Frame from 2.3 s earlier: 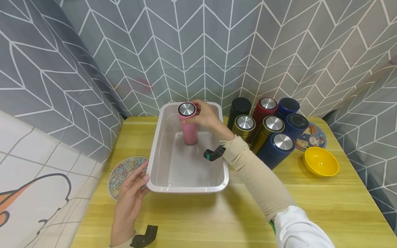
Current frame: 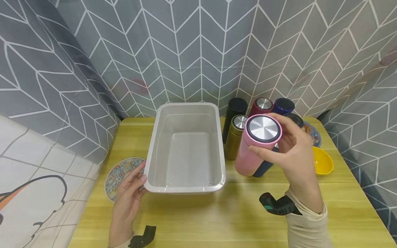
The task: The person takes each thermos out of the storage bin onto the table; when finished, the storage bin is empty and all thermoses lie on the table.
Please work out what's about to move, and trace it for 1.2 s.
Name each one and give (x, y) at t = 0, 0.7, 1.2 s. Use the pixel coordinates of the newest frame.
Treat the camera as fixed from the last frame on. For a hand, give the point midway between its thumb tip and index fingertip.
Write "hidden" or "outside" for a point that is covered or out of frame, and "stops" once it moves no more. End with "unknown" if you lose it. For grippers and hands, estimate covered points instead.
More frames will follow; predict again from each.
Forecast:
pink thermos with silver lid: (256, 146) (240, 159) (239, 158)
right hand: (257, 133) (243, 149) (242, 149)

